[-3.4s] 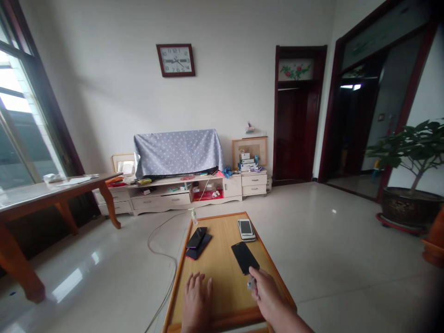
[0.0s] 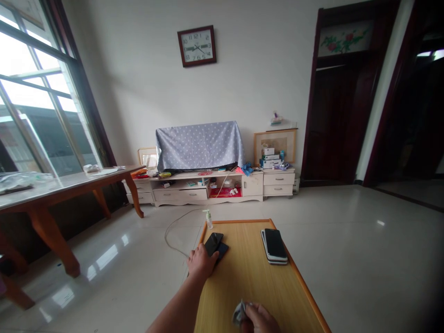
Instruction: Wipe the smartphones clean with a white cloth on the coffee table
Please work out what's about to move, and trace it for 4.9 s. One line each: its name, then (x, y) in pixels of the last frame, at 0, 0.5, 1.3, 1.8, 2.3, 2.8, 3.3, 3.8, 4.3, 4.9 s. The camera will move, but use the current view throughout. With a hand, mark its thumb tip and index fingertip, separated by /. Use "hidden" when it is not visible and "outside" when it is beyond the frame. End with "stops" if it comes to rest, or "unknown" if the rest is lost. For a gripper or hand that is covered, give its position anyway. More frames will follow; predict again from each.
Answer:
smartphone with blue-purple back: (212, 245) (212, 244) (233, 301) outside outside outside (248, 326) (242, 332) stops
small white cloth: hidden hidden (249, 326) outside outside outside outside outside outside (252, 329)
left hand: (217, 253)/(206, 248) (216, 250)/(205, 245) outside/(216, 313) outside outside outside outside outside outside outside

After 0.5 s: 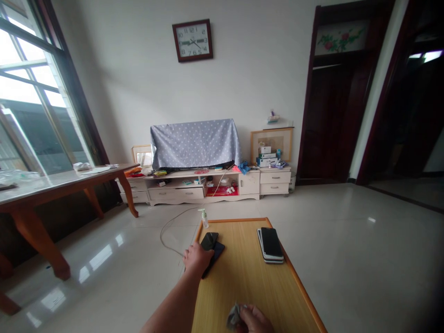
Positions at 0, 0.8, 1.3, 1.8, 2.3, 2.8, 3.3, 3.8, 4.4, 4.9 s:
smartphone with blue-purple back: (207, 243) (228, 309) outside outside outside outside outside outside outside outside
small white cloth: hidden (244, 332) outside outside outside outside outside outside (247, 332) outside
left hand: (211, 250)/(200, 246) outside/(209, 319) outside outside outside outside outside outside outside outside

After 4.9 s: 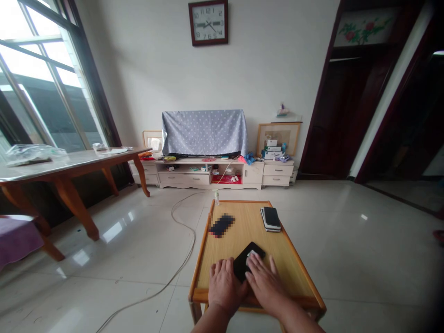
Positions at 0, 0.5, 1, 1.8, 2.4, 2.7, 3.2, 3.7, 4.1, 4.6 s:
small white cloth: (252, 256) (241, 264) (237, 262) (246, 249) (242, 265) (253, 256) (241, 259) (242, 254) (261, 252) (262, 253)
right hand: (247, 276)/(246, 261) (241, 277)/(237, 265) (241, 275)/(232, 264) (244, 264)/(238, 254) (245, 282)/(237, 271) (251, 275)/(245, 263) (244, 273)/(235, 262) (245, 268)/(237, 260) (259, 271)/(252, 259) (261, 271)/(252, 259)

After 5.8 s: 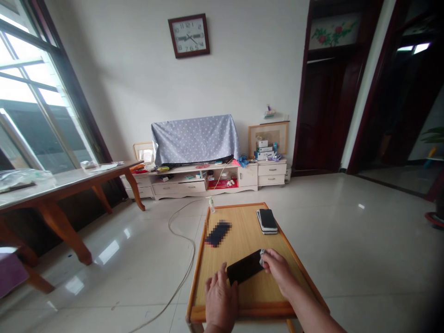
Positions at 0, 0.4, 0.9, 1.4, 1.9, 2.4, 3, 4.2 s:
small white cloth: (262, 257) (267, 252) (231, 271) (253, 250) (258, 246) (249, 251) (249, 251) (259, 259)
left hand: (230, 284)/(226, 265) (231, 282)/(230, 276) (230, 284)/(232, 279) (231, 281)/(232, 278) (232, 281)/(233, 277) (232, 281)/(233, 278) (232, 282)/(233, 278) (234, 274)/(233, 278)
right hand: (263, 255)/(260, 259) (268, 250)/(266, 248) (238, 270)/(233, 271) (255, 251)/(252, 255) (259, 246)/(258, 253) (252, 252)/(250, 258) (251, 252)/(250, 259) (258, 253)/(258, 259)

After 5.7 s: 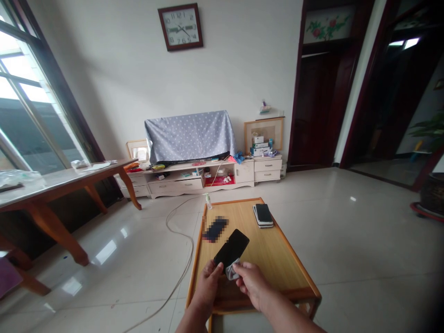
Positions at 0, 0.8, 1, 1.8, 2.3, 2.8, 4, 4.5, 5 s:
smartphone with blue-purple back: (231, 250) (234, 259) (234, 260) (235, 261) (235, 261) (237, 257) (234, 261) (235, 258) (237, 255)
small white cloth: (232, 271) (240, 261) (234, 259) (235, 256) (248, 253) (230, 260) (240, 244) (243, 250) (240, 253)
right hand: (233, 262)/(235, 267) (240, 256)/(245, 265) (239, 264)/(234, 261) (239, 277)/(229, 265) (252, 249)/(250, 248) (233, 275)/(228, 259) (238, 252)/(237, 243) (240, 260)/(241, 250) (236, 261)/(237, 253)

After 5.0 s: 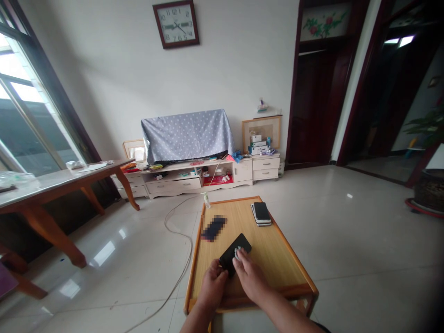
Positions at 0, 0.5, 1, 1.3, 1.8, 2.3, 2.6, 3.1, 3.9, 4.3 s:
smartphone with blue-purple back: (234, 254) (241, 258) (247, 263) (247, 263) (246, 265) (243, 266) (244, 265) (242, 265) stops
small white cloth: (237, 252) (255, 256) (264, 264) (264, 266) (257, 257) (251, 259) (237, 268) (234, 268) (232, 255) (248, 246)
left hand: (230, 273)/(227, 266) (226, 273)/(228, 267) (232, 286)/(235, 273) (239, 289)/(237, 271) (240, 289)/(236, 273) (237, 287)/(229, 268) (232, 286)/(229, 273) (233, 284)/(228, 270) (233, 280)/(226, 265) (235, 284)/(227, 265)
right hand: (233, 260)/(234, 251) (257, 239)/(256, 249) (261, 249)/(261, 252) (262, 249)/(261, 253) (261, 246)/(258, 246) (249, 263)/(252, 251) (230, 291)/(229, 272) (229, 283)/(226, 270) (226, 267)/(226, 256) (238, 259)/(237, 251)

